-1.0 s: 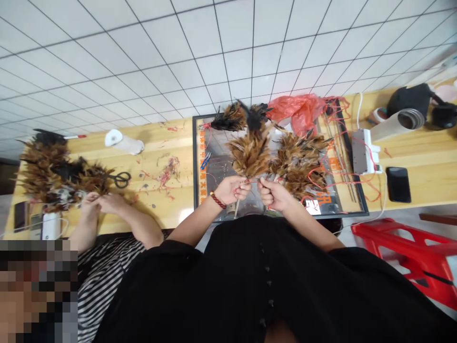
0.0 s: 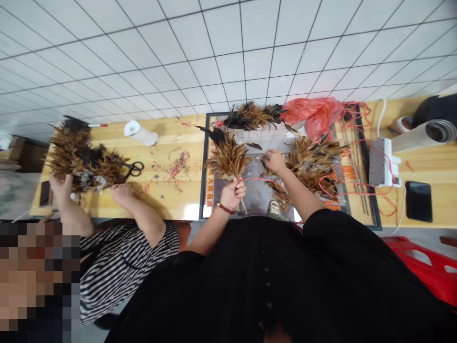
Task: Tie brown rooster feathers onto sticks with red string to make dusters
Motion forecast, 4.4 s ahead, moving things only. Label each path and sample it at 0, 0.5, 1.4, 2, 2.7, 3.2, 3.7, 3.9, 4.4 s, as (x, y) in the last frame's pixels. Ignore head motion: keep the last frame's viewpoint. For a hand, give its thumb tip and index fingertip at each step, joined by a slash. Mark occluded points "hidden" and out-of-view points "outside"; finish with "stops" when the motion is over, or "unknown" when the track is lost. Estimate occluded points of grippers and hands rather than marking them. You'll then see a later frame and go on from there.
brown and black feather duster: (228, 153) (240, 153) (243, 142) (270, 188) (261, 194) (236, 142) (243, 148) (239, 150) (241, 155)
red binding string: (257, 179) (278, 193) (252, 172) (255, 169) (289, 197) (277, 193) (275, 204) (269, 203) (263, 192)
left hand: (239, 176)/(240, 180) (240, 166)/(248, 179) (247, 173)/(244, 176) (244, 181)/(243, 181) (232, 179)/(236, 180) (239, 169)/(235, 173) (237, 171)/(237, 176) (238, 172)/(236, 179) (243, 177)/(242, 183)
right hand: (263, 158)/(264, 158) (251, 178)/(249, 182) (258, 171)/(259, 179) (259, 161)/(256, 162) (277, 177)/(277, 176) (295, 209)/(294, 214) (297, 217)/(297, 224) (289, 220)/(293, 223) (268, 181)/(268, 181)

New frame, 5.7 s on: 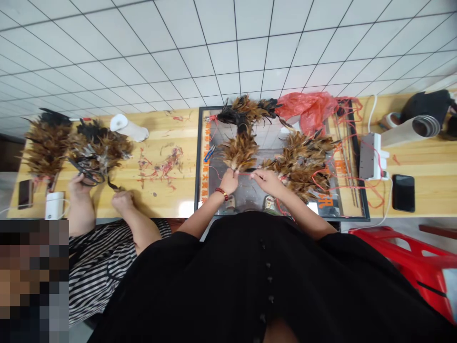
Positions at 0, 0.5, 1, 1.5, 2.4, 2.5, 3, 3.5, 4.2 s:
brown and black feather duster: (241, 148) (259, 160) (261, 194) (246, 192) (252, 151) (249, 148) (250, 153) (255, 151) hidden
red binding string: (247, 172) (280, 202) (240, 174) (277, 192) (264, 191) (262, 188) (289, 213) (288, 216) (247, 175)
left hand: (241, 171)/(236, 173) (240, 181)/(236, 179) (234, 182)/(240, 182) (211, 187)/(214, 185) (245, 175)/(241, 183) (244, 172)/(243, 181) (246, 174)/(246, 181) (252, 173)/(252, 182) unknown
right hand: (251, 176)/(250, 181) (244, 169)/(244, 170) (238, 166)/(246, 165) (277, 191)/(280, 189) (287, 195)/(287, 197) (277, 191)/(277, 193) (262, 181)/(257, 183) (250, 173)/(247, 175) (251, 172)/(250, 176)

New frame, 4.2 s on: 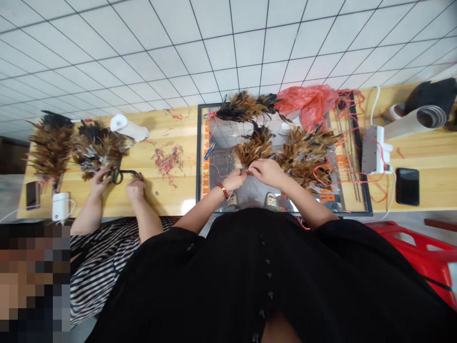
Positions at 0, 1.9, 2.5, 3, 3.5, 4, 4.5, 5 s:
brown and black feather duster: hidden (239, 142) (249, 145) (249, 142) (254, 149) (257, 173) (253, 178) (231, 121)
red binding string: (246, 171) (261, 183) (283, 200) (275, 196) (248, 173) (239, 159) (249, 177) (256, 191)
right hand: (251, 169)/(250, 173) (284, 190)/(282, 192) (253, 175)/(249, 179) (251, 164)/(251, 157) (253, 173)/(253, 177) (240, 155)/(241, 157) unknown

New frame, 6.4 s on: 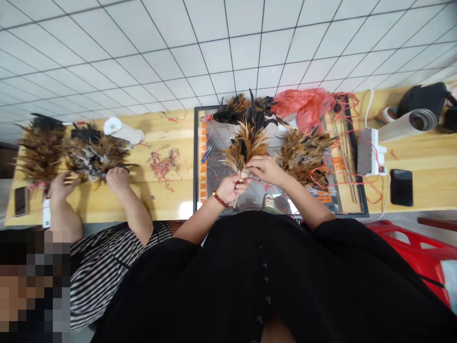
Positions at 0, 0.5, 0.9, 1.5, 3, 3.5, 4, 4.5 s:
brown and black feather duster: (247, 141) (235, 139) (235, 148) (239, 142) (238, 133) (243, 147) (234, 150) (234, 152)
red binding string: (275, 197) (266, 194) (240, 173) (240, 172) (254, 192) (266, 206) (258, 188) (260, 190)
left hand: (245, 173)/(245, 176) (242, 165)/(235, 173) (241, 167)/(238, 172) (251, 173)/(242, 176) (238, 172)/(232, 179) (237, 180)/(235, 184) (240, 179)/(237, 186) (242, 178)/(238, 184)
right hand: (247, 168)/(243, 171) (247, 168)/(246, 163) (242, 171)/(242, 176) (242, 170)/(241, 175) (274, 203)/(273, 198) (262, 181)/(267, 190) (268, 185)/(269, 189) (271, 186)/(275, 189)

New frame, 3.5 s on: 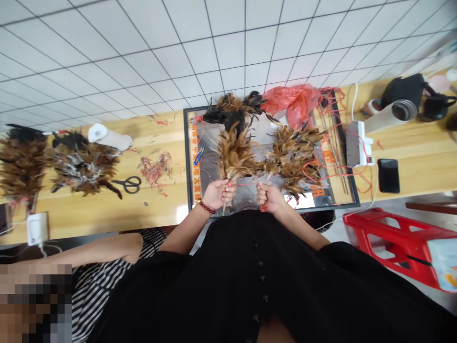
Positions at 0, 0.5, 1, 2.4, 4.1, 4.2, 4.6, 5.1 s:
brown and black feather duster: (234, 148) (226, 150) (226, 153) (232, 140) (252, 196) (246, 168) (214, 147) (209, 145)
red binding string: (261, 204) (253, 187) (254, 189) (259, 192) hidden (284, 205) (245, 194) (256, 187)
left hand: (231, 180)/(229, 185) (234, 180)/(231, 187) (236, 178)/(233, 184) (239, 170)/(235, 179) (212, 191)/(215, 188) (215, 191)/(211, 190) (220, 177)/(217, 183) (218, 172)/(218, 179)
right hand: (256, 180)/(262, 188) (263, 183)/(264, 187) (265, 184)/(270, 187) (239, 176)/(245, 177) unknown

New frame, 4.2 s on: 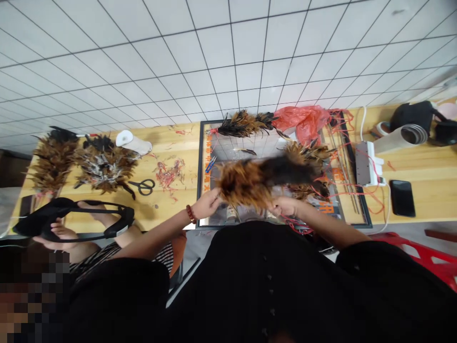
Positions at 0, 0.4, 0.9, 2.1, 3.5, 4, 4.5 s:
brown and black feather duster: (257, 179) (229, 157) (224, 155) (242, 159) (238, 163) (241, 159) (250, 165)
red binding string: (293, 219) (254, 205) (264, 198) (260, 204) (263, 209) (246, 183) hidden
left hand: (227, 199)/(223, 197) (231, 185)/(229, 191) (230, 181)/(229, 188) (248, 187)/(246, 193) (248, 188)/(240, 195) (246, 190)/(241, 191) (240, 196)/(234, 193)
right hand: (261, 203)/(262, 206) (269, 210)/(271, 216) (300, 213)/(299, 215) (244, 184)/(242, 186) (243, 183)/(251, 187) (244, 183)/(247, 188) (246, 186)/(248, 189)

